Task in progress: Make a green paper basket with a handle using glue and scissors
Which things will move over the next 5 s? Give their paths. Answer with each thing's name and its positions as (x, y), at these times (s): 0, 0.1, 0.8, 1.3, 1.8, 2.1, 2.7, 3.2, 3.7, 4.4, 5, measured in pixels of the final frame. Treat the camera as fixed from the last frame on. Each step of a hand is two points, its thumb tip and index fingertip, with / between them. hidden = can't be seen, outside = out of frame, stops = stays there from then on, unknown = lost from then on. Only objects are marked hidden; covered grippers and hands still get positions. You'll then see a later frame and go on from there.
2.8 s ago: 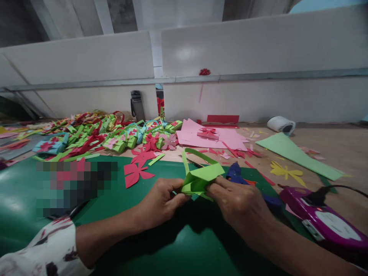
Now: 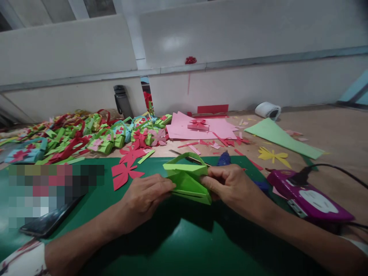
green paper basket with handle: (189, 182) (186, 182) (182, 185) (180, 184) (178, 183) (176, 182) (173, 181) (173, 179) (173, 180) (182, 177) (174, 185)
left hand: (168, 193)/(176, 191) (171, 194)/(178, 189) (189, 212)/(179, 207) (195, 211)/(184, 219) (191, 208)/(187, 219) (188, 206)/(185, 216) (187, 205)/(187, 206) (186, 207)/(188, 201) (187, 207)/(188, 198) (144, 163)/(144, 167) (172, 190)/(171, 184)
right hand: (202, 179)/(214, 193) (201, 180)/(213, 196) (203, 187)/(212, 199) (197, 189)/(203, 199) (196, 188)/(201, 199) (197, 197)/(204, 206) (190, 199)/(195, 211) (189, 197)/(194, 208) (192, 194)/(195, 206) (200, 177)/(204, 187) (192, 183)/(197, 194)

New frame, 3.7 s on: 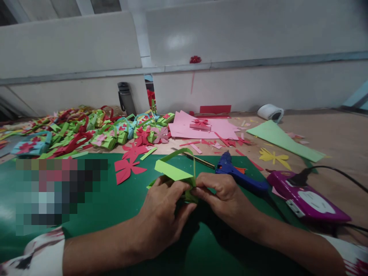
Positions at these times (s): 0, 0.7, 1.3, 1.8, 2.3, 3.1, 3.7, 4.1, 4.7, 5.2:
green paper basket with handle: (176, 176) (184, 173) (177, 181) (181, 176) (186, 173) (182, 174) (186, 173) (182, 174) (178, 177) (180, 174)
left hand: (189, 202)/(190, 193) (148, 158)/(149, 162) (175, 185)/(174, 179) (159, 164)/(155, 166) (156, 204)/(162, 171) (161, 180)/(153, 178) (161, 185)/(158, 175) (164, 177)/(153, 176) (170, 182)/(169, 175) (169, 179)/(168, 172)
right hand: (193, 190)/(196, 201) (203, 173)/(206, 183) (194, 179)/(199, 190) (197, 175)/(194, 179) (204, 174)/(198, 173) (199, 179)/(197, 184) (202, 175)/(197, 180) (203, 175)/(202, 185) (208, 176)/(204, 177) (206, 187)/(201, 180)

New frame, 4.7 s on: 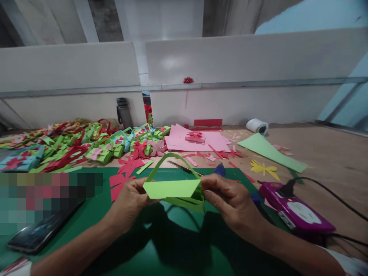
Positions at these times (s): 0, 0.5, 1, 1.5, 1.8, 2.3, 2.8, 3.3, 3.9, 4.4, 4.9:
green paper basket with handle: (174, 192) (176, 189) (176, 188) (176, 189) (179, 191) (182, 192) (184, 194) (190, 194) (187, 182) (189, 192) (187, 188)
left hand: (167, 197)/(166, 190) (166, 194)/(165, 187) (166, 190)/(166, 180) (167, 191)/(165, 179) (170, 193)/(167, 183) (174, 194)/(170, 186) (172, 191)/(167, 166) (188, 195)/(193, 191) (183, 180)/(184, 175) (181, 188)/(190, 184) (184, 186)/(190, 183)
right hand: (203, 190)/(198, 191) (201, 202)/(197, 194) (198, 196)/(203, 183) (200, 195)/(204, 189) (195, 203)/(192, 200) (199, 196)/(205, 205) (203, 195)/(210, 204) (206, 197)/(210, 205) (202, 196)/(202, 165) (210, 191)/(209, 191) (207, 192)/(205, 194)

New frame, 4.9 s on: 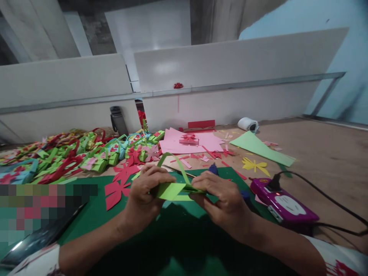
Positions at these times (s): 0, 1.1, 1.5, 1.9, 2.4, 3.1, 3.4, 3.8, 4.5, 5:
green paper basket with handle: (175, 189) (182, 189) (180, 187) (180, 186) (184, 190) (182, 183) (182, 183) (184, 184) (185, 186) (188, 182)
left hand: (173, 188)/(177, 184) (178, 191)/(177, 180) (178, 186)/(175, 178) (177, 182)/(171, 176) (184, 193)/(183, 176) (176, 185)/(178, 185) (175, 187)/(177, 188) (181, 183)/(181, 183) (170, 182)/(164, 191) (170, 185)/(165, 196)
right hand: (194, 192)/(191, 194) (190, 193)/(194, 200) (195, 190)/(201, 199) (199, 190)/(203, 198) (188, 194)/(185, 197) (182, 188)/(192, 190) (181, 185)/(188, 188) (183, 183)/(178, 178) (186, 184)/(183, 181) (188, 183)/(184, 172)

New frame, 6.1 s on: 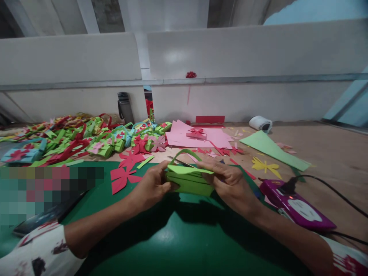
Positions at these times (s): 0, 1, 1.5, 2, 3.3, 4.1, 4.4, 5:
green paper basket with handle: (190, 179) (187, 177) (189, 184) (188, 189) (184, 183) (187, 183) (188, 183) (189, 189)
left hand: (178, 185)/(179, 171) (185, 194)/(189, 188) (180, 202)/(183, 206) (171, 208)/(180, 213) (178, 200)/(184, 198) (172, 192)/(180, 190) (180, 192)/(183, 192) (184, 198)/(189, 195)
right hand: (203, 172)/(194, 160) (202, 175)/(196, 181) (205, 175)/(197, 179) (201, 178)/(204, 187) (196, 175)/(210, 189) (194, 175)/(209, 190) (195, 176)/(205, 189) (199, 180)/(194, 182)

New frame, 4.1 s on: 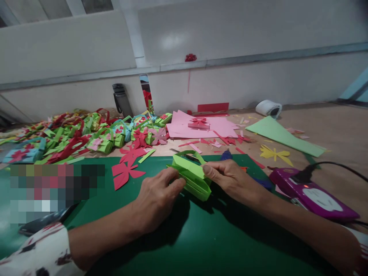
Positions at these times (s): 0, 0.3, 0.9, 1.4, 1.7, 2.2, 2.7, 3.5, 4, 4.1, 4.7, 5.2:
green paper basket with handle: (191, 176) (192, 176) (193, 182) (194, 183) (193, 184) (194, 187) (196, 190) (190, 201) (187, 182) (187, 180) (183, 198) (189, 187)
left hand: (176, 186)/(184, 184) (184, 186)/(187, 186) (188, 192)/(194, 188) (186, 188)/(187, 190) (178, 181)/(181, 186) (183, 181)/(183, 190) (186, 186)/(185, 192) (175, 191)/(169, 165) (176, 190)/(179, 187) (174, 191)/(179, 186) (175, 168)/(185, 178) (188, 202)/(208, 190)
right hand: (199, 168)/(215, 183) (200, 169)/(212, 183) (205, 173)/(199, 175) (204, 175)/(198, 178) (204, 176)/(200, 182) (204, 179)/(198, 178) (200, 182)/(199, 182) (198, 196)/(195, 192) (201, 194)/(193, 190) (201, 194)/(191, 189) (200, 200)/(189, 200) (213, 179)/(204, 166)

